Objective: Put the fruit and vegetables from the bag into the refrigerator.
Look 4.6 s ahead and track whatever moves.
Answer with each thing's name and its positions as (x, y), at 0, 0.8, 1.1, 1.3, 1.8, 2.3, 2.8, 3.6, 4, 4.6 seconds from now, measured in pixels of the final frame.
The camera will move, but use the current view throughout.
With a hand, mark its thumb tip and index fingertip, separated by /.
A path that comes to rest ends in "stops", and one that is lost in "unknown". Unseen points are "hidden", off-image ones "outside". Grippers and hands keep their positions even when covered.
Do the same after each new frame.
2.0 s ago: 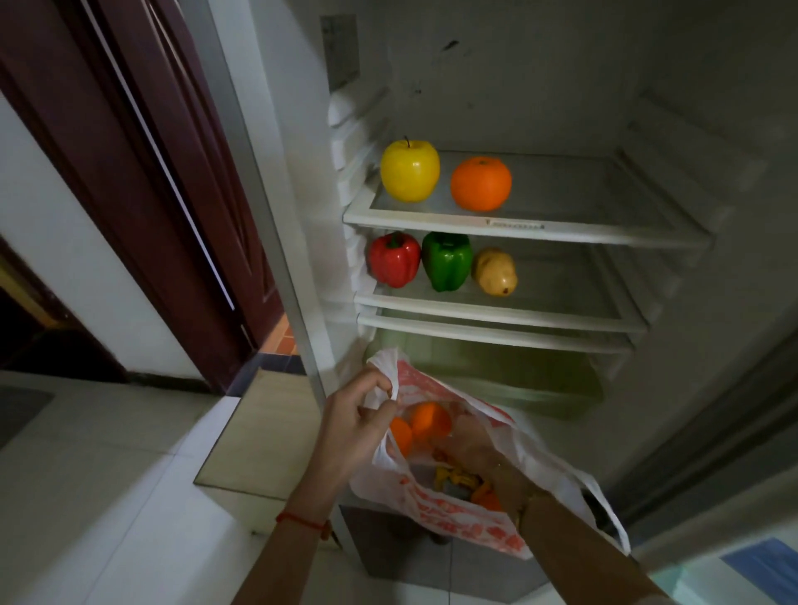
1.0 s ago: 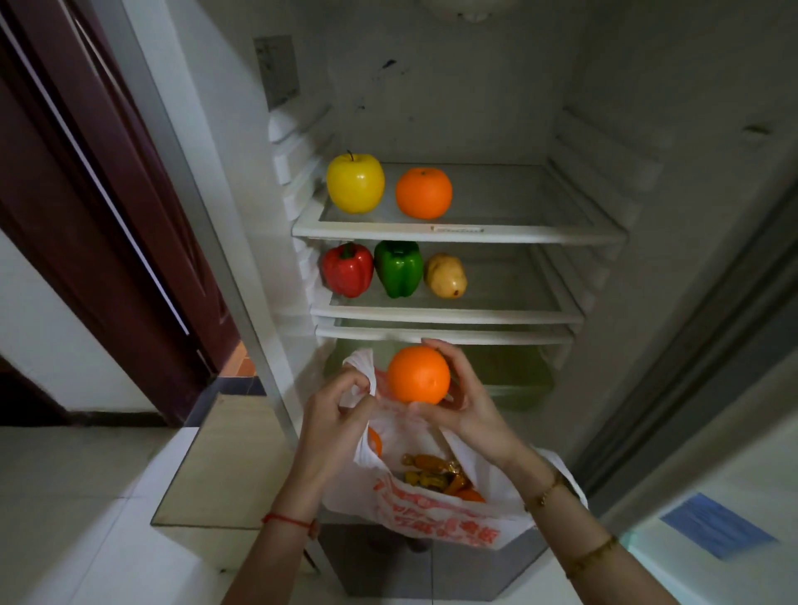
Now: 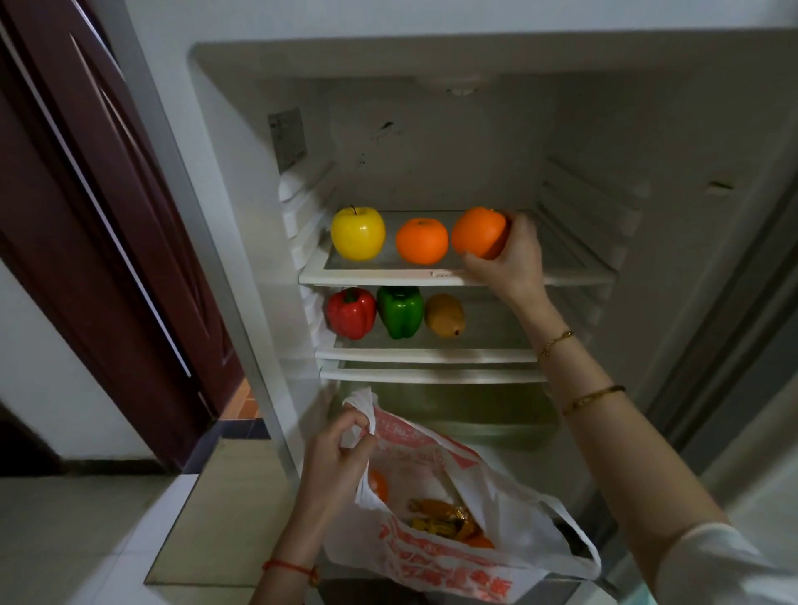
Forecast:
orange: (378, 485) (378, 485) (378, 485) (359, 488) (384, 461) (449, 406) (541, 245) (520, 239) stops
orange: (479, 543) (479, 543) (479, 543) (479, 543) (479, 543) (479, 543) (479, 543) (479, 543) (479, 543) (468, 565)
white plastic bag with red print: (443, 511) (431, 512) (431, 517) (431, 509) (426, 517) (444, 518) (453, 513) (452, 511) (443, 516) (460, 525)
left hand: (368, 436)/(371, 441) (362, 446)/(360, 447) (349, 455)/(347, 459) (341, 461)/(338, 465) (359, 451)/(356, 454) (385, 439)/(383, 447) (396, 425)/(394, 435) (391, 430)/(393, 439) (393, 453)/(391, 461) (398, 483)/(397, 484)
right hand: (462, 254)/(500, 213) (396, 443)/(398, 446) (364, 491)/(358, 456) (362, 514)/(352, 449) (404, 507)/(396, 459) (439, 428)/(457, 377) (511, 261)/(562, 222) (529, 262)/(582, 229) (462, 473)/(460, 476) (462, 566)/(465, 511)

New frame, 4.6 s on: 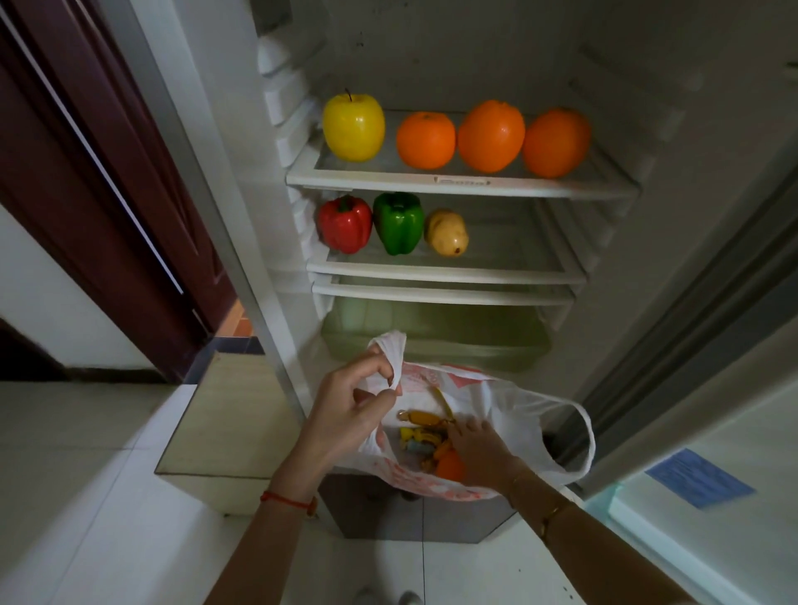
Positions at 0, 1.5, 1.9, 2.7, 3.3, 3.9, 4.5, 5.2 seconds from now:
orange: (451, 465) (601, 146) (582, 138) stops
white plastic bag with red print: (449, 430) (448, 422) (447, 420) (440, 419) (453, 414) (439, 416) (438, 417) (450, 425)
yellow and blue wrapped candies: (419, 438) (419, 438) (419, 438) (419, 438) (419, 438) (403, 443) (406, 453) (442, 394)
left hand: (390, 392)/(389, 392) (403, 351)/(399, 361) (403, 346)/(400, 354) (393, 368)/(386, 370) (374, 390)/(369, 394) (375, 386)/(369, 390) (369, 389)/(364, 394) (426, 383)/(417, 386)
right hand: (445, 467)/(451, 422) (574, 151)/(624, 130) (560, 140)/(603, 133) (439, 376)/(436, 378) (415, 434)/(417, 427) (412, 436)/(417, 441) (404, 459)/(411, 433) (444, 421)/(451, 399)

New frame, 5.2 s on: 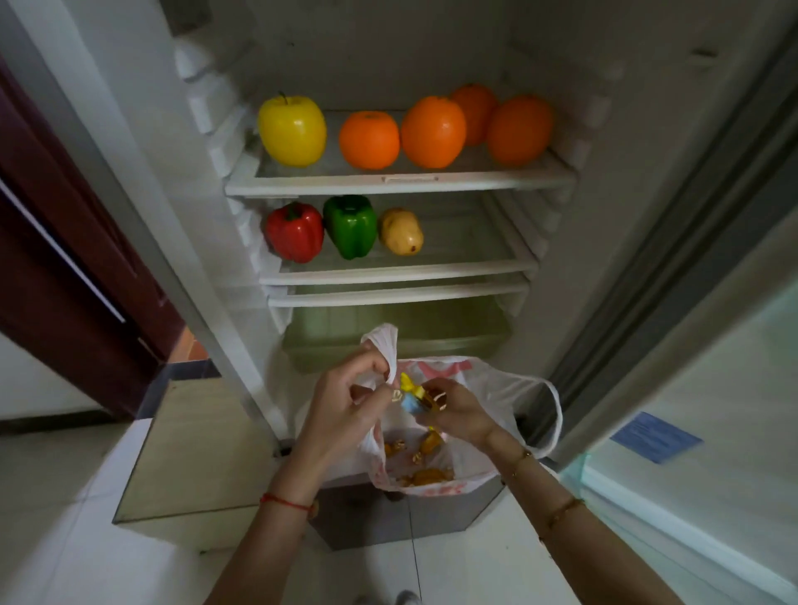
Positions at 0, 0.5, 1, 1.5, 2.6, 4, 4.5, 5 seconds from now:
white plastic bag with red print: (424, 424) (437, 429) (449, 433) (447, 434) (424, 425) (424, 418) (437, 433) (443, 440)
yellow and blue wrapped candies: (413, 393) (554, 421) (634, 489) (598, 481) stops
gold wrapped candies: (424, 445) (424, 445) (424, 445) (424, 445) (424, 445) (381, 436) (487, 430) (647, 498)
left hand: (395, 386)/(387, 390) (442, 383)/(437, 388) (455, 383)/(457, 390) (436, 381)/(436, 387) (368, 413)/(365, 417) (376, 393)/(366, 400) (431, 388)/(430, 391) (466, 390)/(464, 392)
right hand: (418, 419)/(422, 395) (538, 436)/(547, 426) (617, 495)/(635, 515) (586, 485)/(603, 502) (402, 416)/(397, 416) (369, 457)/(377, 433) (474, 441)/(487, 424) (623, 490)/(647, 500)

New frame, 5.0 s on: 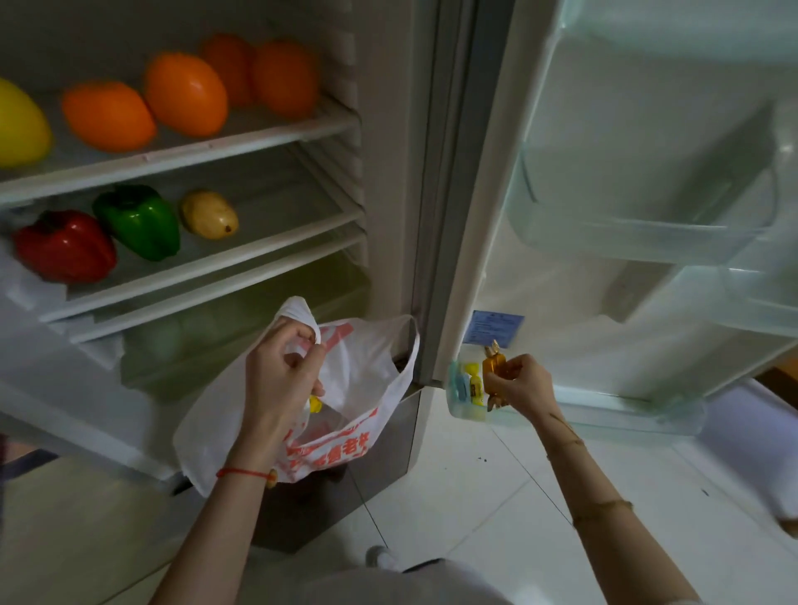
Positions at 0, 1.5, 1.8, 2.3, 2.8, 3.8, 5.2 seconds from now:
white plastic bag with red print: (312, 399) (276, 400) (273, 393) (277, 393) (287, 392) (276, 400) (306, 395)
gold wrapped candies: (494, 374) (465, 370) stops
yellow and gold wrapped candies: (290, 436) (290, 436) (290, 436) (279, 438) (282, 437) (289, 439) (370, 367)
left hand: (320, 345)/(317, 348) (229, 399)/(224, 404) (228, 394)/(222, 397) (232, 396)/(226, 401) (234, 401)/(226, 405) (230, 399)/(226, 404) (304, 353)/(301, 357)
right hand: (484, 376)/(501, 376) (308, 371)/(314, 378) (283, 383)/(299, 378) (312, 443)/(296, 421) (329, 457)/(302, 445) (317, 448)/(305, 442) (374, 380)/(388, 368)

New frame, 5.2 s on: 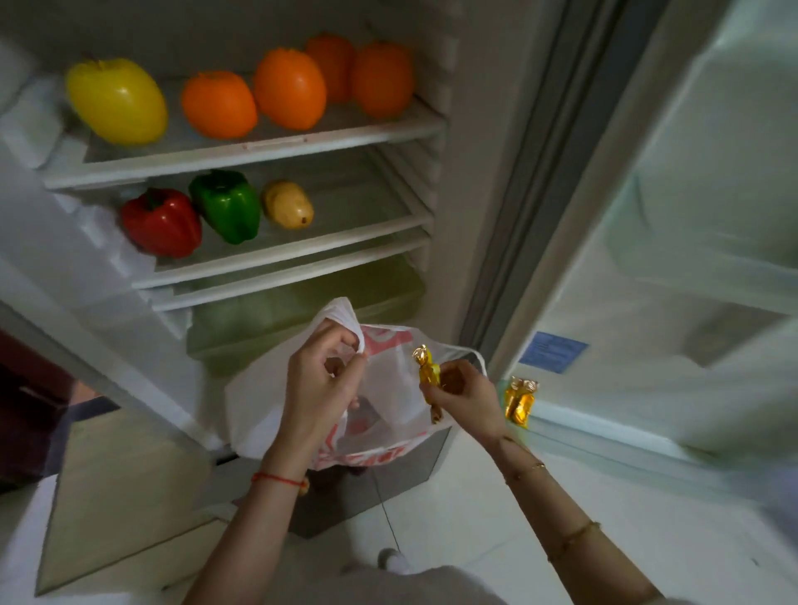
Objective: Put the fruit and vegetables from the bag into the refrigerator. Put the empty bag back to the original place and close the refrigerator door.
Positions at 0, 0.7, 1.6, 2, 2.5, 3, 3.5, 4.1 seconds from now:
white plastic bag with red print: (362, 397) (363, 392) (356, 392) (341, 394) (302, 408) (255, 526) (197, 560) (115, 522)
yellow and gold wrapped candies: (429, 378) (525, 397) stops
left hand: (363, 354)/(361, 358) (382, 355)/(382, 357) (345, 359)/(348, 360) (287, 366)/(289, 366) (161, 453)/(156, 449) outside outside outside
right hand: (421, 388)/(436, 379) (510, 396)/(528, 411) (465, 385)/(489, 372) (436, 379)/(439, 377) (294, 377)/(310, 382) (143, 482)/(161, 494) outside outside/(2, 438)

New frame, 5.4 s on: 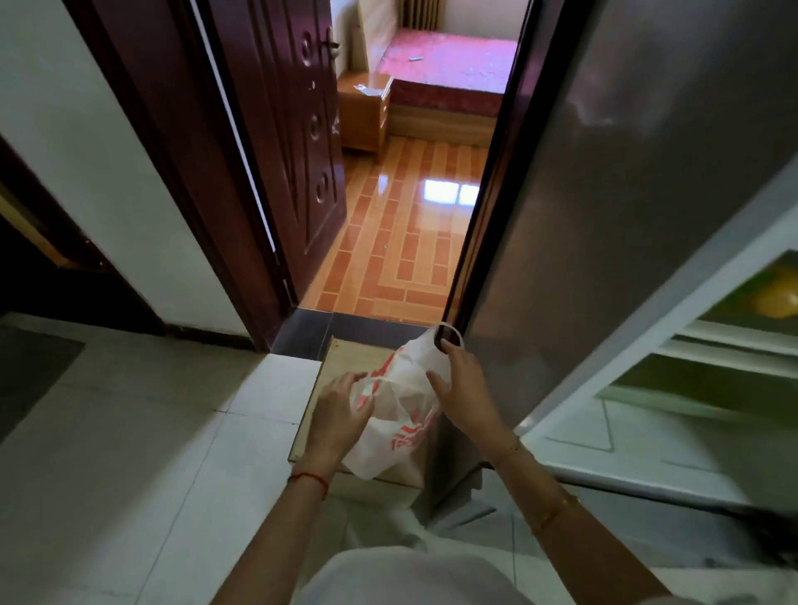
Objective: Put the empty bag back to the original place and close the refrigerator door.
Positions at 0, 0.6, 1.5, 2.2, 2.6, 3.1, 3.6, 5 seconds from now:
white plastic bag with red print: (397, 405) (397, 426) stops
left hand: (378, 393)/(367, 374) (373, 469)/(378, 433) outside outside unknown
right hand: (424, 368)/(439, 343) (518, 521)/(540, 481) outside unknown

